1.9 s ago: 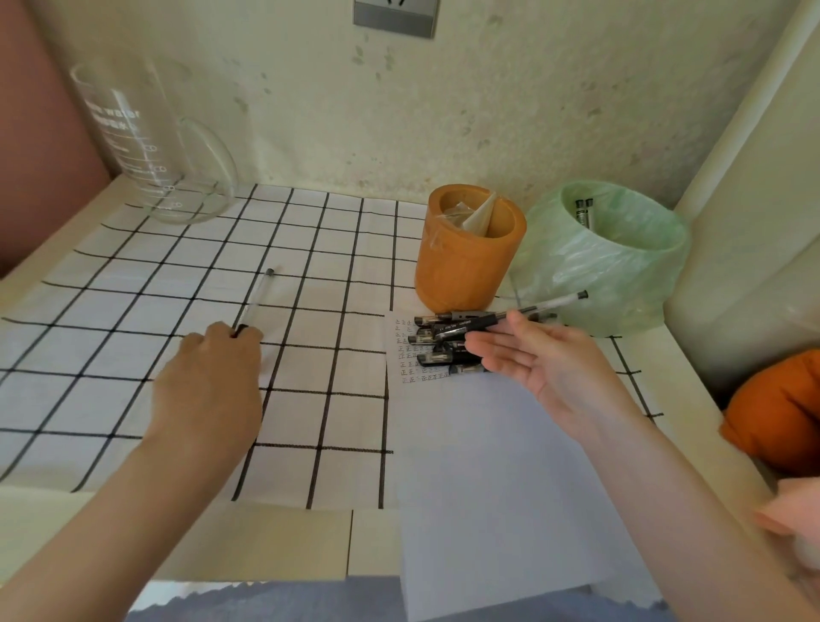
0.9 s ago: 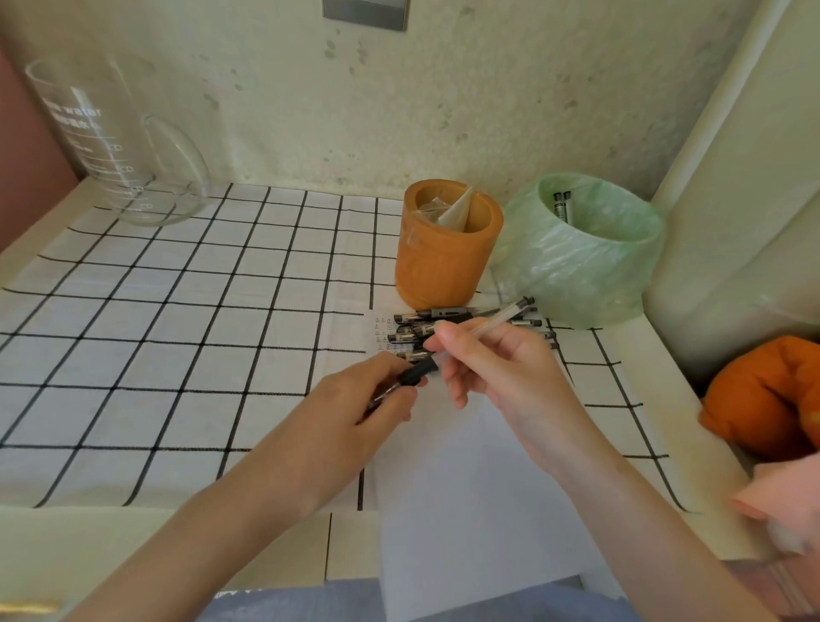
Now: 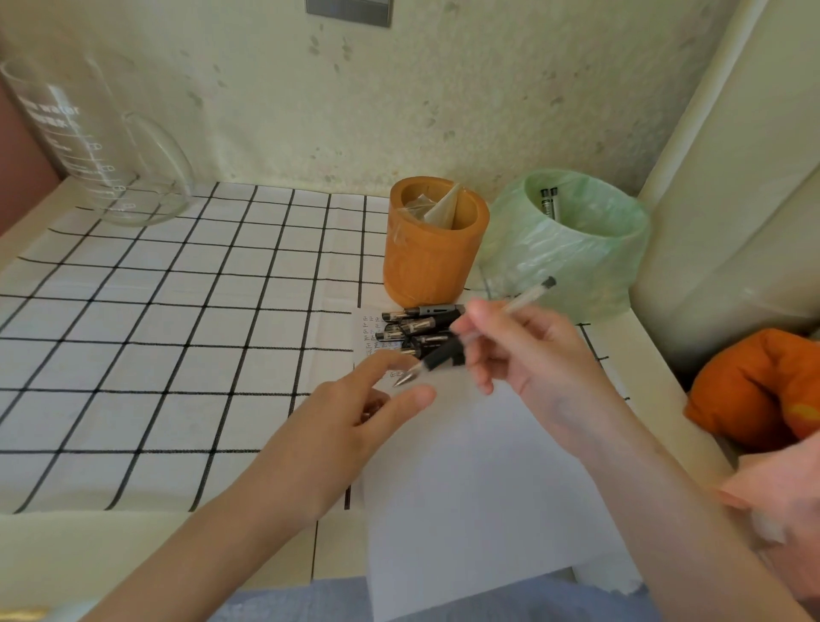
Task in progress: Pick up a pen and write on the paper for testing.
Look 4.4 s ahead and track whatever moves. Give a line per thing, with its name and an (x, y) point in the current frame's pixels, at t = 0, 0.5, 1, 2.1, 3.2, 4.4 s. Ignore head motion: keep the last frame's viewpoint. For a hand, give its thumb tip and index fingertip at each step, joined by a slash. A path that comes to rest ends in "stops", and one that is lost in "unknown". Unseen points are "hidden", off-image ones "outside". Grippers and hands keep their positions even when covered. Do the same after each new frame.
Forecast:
clear gel pen with black grip: (477, 332) (599, 312) (612, 329) (603, 328) (606, 329) (509, 348)
left hand: (434, 392)/(441, 367) (443, 455)/(442, 377) (442, 462)/(442, 376) (441, 461)/(441, 375) (442, 458)/(440, 375) (451, 419)/(432, 351)
right hand: (474, 309)/(454, 334) (567, 286)/(541, 296) (542, 312)/(570, 348) (545, 329)/(559, 352) (545, 328)/(565, 350) (478, 350)/(481, 357)

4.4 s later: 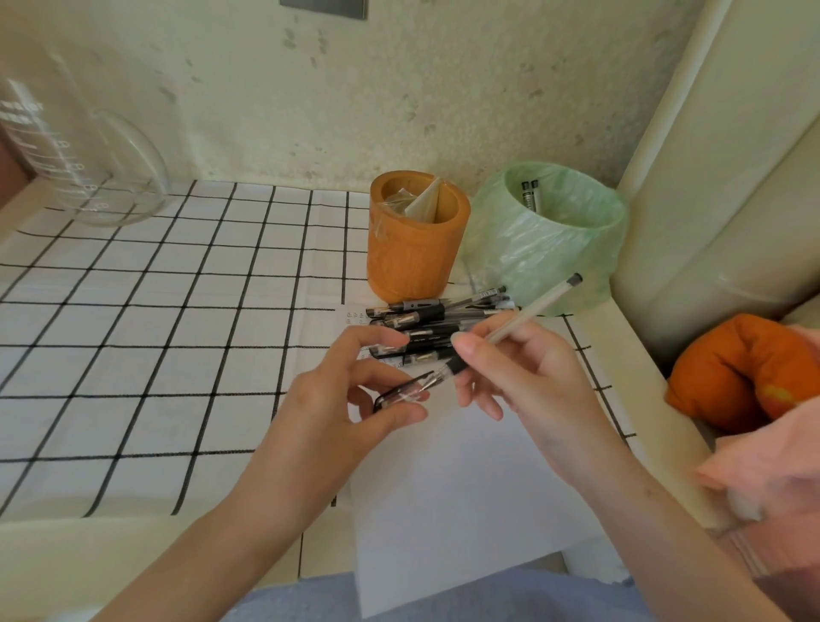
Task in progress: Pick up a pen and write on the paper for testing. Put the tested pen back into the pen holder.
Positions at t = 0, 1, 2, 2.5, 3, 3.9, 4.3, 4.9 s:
clear gel pen with black grip: (489, 339) (459, 356) (569, 169) (558, 142) hidden hidden hidden hidden
orange pen holder: (415, 239) (415, 239) (415, 239) (415, 239) (415, 239) (373, 195) (282, 344) (302, 363)
left hand: (434, 411)/(414, 344) (417, 404)/(387, 422) (414, 365)/(420, 350) (403, 346)/(411, 318) (390, 346)/(399, 316) (313, 288)/(315, 234) (287, 335)/(300, 333) (286, 343)/(298, 379)
right hand: (460, 342)/(462, 349) (426, 374)/(433, 372) (535, 188)/(535, 210) (540, 164)/(555, 183) (405, 237)/(443, 196) (324, 219)/(422, 124) (212, 393)/(312, 264) (408, 350)/(421, 268)

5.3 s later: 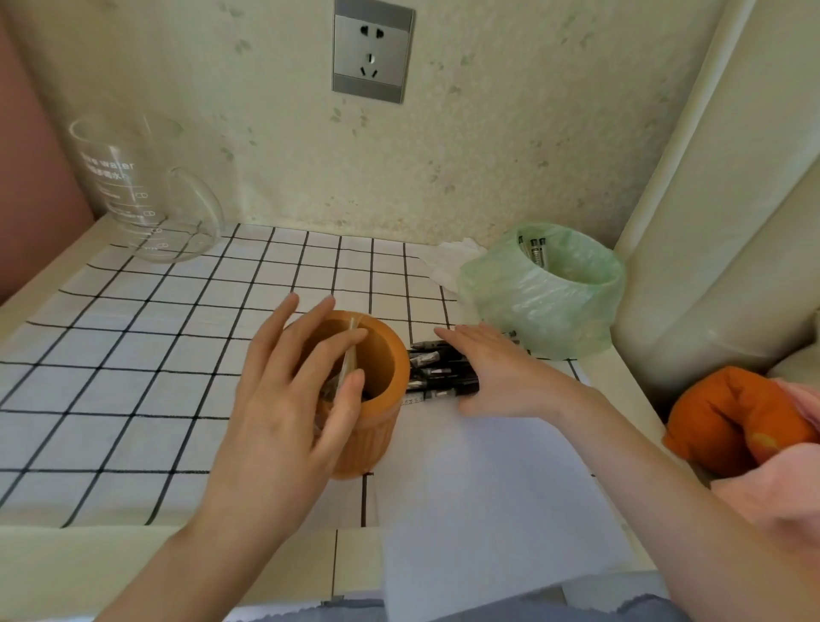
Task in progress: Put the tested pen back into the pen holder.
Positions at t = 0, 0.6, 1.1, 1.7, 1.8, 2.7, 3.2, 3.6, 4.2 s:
orange pen holder: (354, 394) (354, 393) (351, 393) (368, 382) (383, 380) (391, 385) stops
bunch of black gel pens: (448, 368) (446, 362) (476, 317) (520, 337) (527, 331) (548, 323) (436, 305) (400, 305) (368, 298)
left hand: (360, 372)/(365, 334) (357, 370)/(365, 337) (367, 372)/(368, 334) (410, 437)/(311, 278) (426, 434)/(320, 278) (417, 376)/(323, 267) (477, 323)/(462, 302) (444, 330)/(451, 346) (415, 319)/(438, 328)
right hand: (457, 400)/(436, 324) (452, 374)/(437, 350) (449, 328)/(448, 305) (488, 316)/(492, 308) (491, 314)/(497, 308) (502, 303)/(500, 307) (387, 288)/(366, 293) (397, 252)/(389, 306) (418, 280)/(422, 279)

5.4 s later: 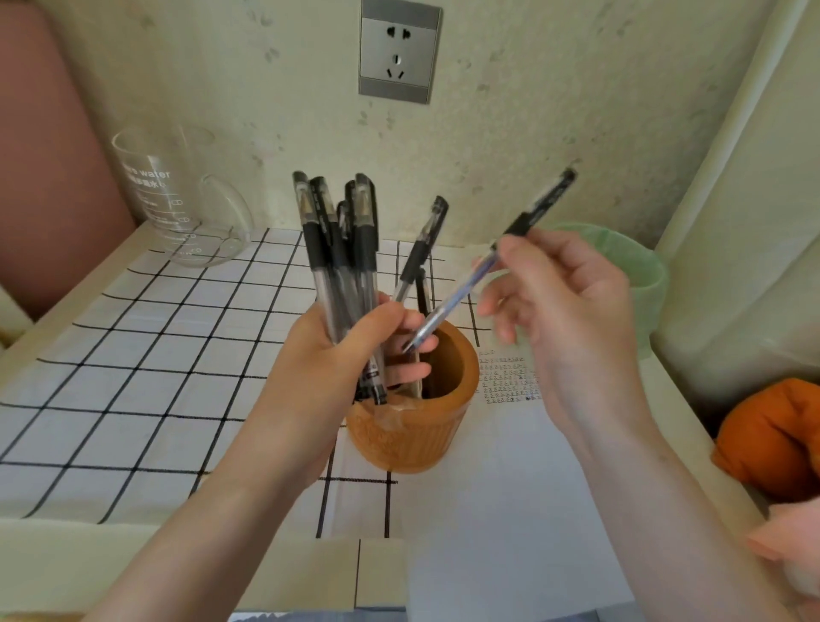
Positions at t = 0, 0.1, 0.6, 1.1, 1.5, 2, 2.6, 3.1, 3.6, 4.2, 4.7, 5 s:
orange pen holder: (410, 398) (410, 398) (410, 395) (437, 399) stops
bunch of black gel pens: (354, 289) (342, 286) (329, 283) (352, 288) (394, 302) (334, 271) (381, 282) (318, 274) (368, 277) (333, 261) (344, 268) (367, 271)
left hand: (406, 304)/(423, 311) (393, 299)/(413, 312) (379, 295)/(399, 312) (405, 303)/(419, 313) (451, 327)/(466, 330) (379, 295)/(404, 297) (426, 309)/(459, 338) (364, 286)/(394, 270) (415, 298)/(439, 332) (394, 292)/(421, 302) (384, 275)/(393, 293) (403, 285)/(429, 292)
right hand: (498, 244)/(498, 251) (520, 241)/(516, 248) (393, 419)/(406, 321) (452, 460)/(425, 323) (409, 270)/(419, 288) (481, 230)/(478, 253) (417, 256)/(418, 293) (431, 264)/(426, 284) (407, 259)/(405, 253) (484, 210)/(478, 267) (410, 276)/(433, 302) (429, 245)/(436, 212)

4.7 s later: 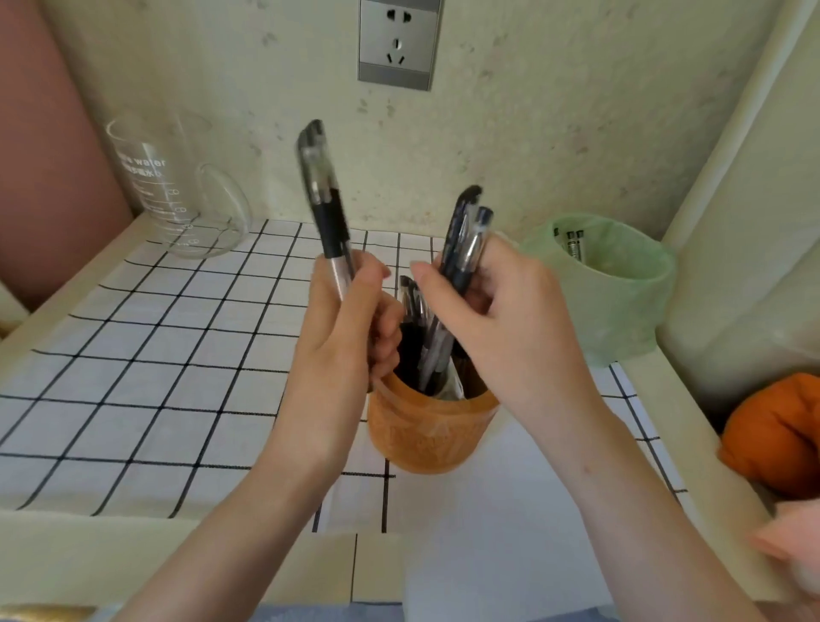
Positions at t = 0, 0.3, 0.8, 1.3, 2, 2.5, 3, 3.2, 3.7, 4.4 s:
orange pen holder: (434, 398) (434, 398) (434, 398) (434, 398) (438, 400) (439, 395) (437, 393) (458, 349) (468, 304) (467, 292)
bunch of black gel pens: (340, 257) (364, 260) (450, 253) (422, 316) (419, 325) (426, 329) (428, 327) (454, 282) (476, 238) (473, 232)
left hand: (381, 263)/(389, 282) (400, 275)/(427, 282) (463, 304)/(467, 266) (407, 272)/(438, 252) (466, 356)/(459, 283) (449, 447)/(410, 292) (454, 506)/(391, 347) (440, 477)/(373, 346) (453, 552)/(458, 409) (435, 541)/(447, 403)
right hand: (407, 266)/(432, 292) (427, 232)/(435, 198) (431, 222)/(405, 215) (396, 288)/(405, 254) (418, 287)/(399, 226) (476, 275)/(466, 227) (440, 440)/(453, 311) (446, 385)/(479, 278) (442, 308)/(498, 248) (448, 301)/(498, 241)

